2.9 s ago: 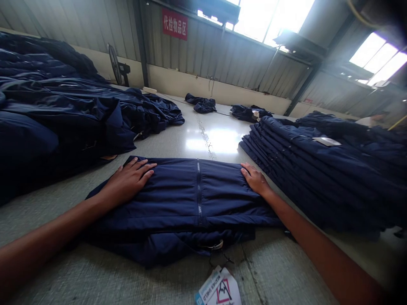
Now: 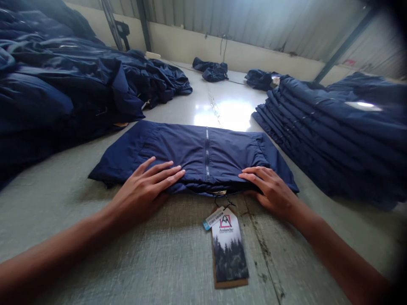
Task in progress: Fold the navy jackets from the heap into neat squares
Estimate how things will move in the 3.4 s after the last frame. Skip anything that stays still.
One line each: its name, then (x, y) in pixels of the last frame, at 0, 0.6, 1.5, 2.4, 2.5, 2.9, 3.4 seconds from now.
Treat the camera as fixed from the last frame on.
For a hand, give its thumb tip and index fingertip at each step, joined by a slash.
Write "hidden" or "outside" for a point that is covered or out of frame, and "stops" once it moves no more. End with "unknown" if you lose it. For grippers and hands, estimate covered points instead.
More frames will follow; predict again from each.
navy jacket with hang tags: (205, 159) (206, 160) (206, 160) (206, 157) (206, 159) (207, 162) (217, 190)
left hand: (166, 188)/(186, 174) (164, 186)/(179, 186) (171, 191)/(183, 172) (166, 184)/(178, 168) (165, 183)/(178, 169) (164, 178)/(175, 167) (150, 174)/(159, 165)
right hand: (246, 190)/(236, 177) (252, 183)/(239, 179) (245, 191)/(237, 177) (247, 183)/(239, 171) (248, 181)/(239, 170) (250, 179)/(238, 170) (274, 175)/(254, 160)

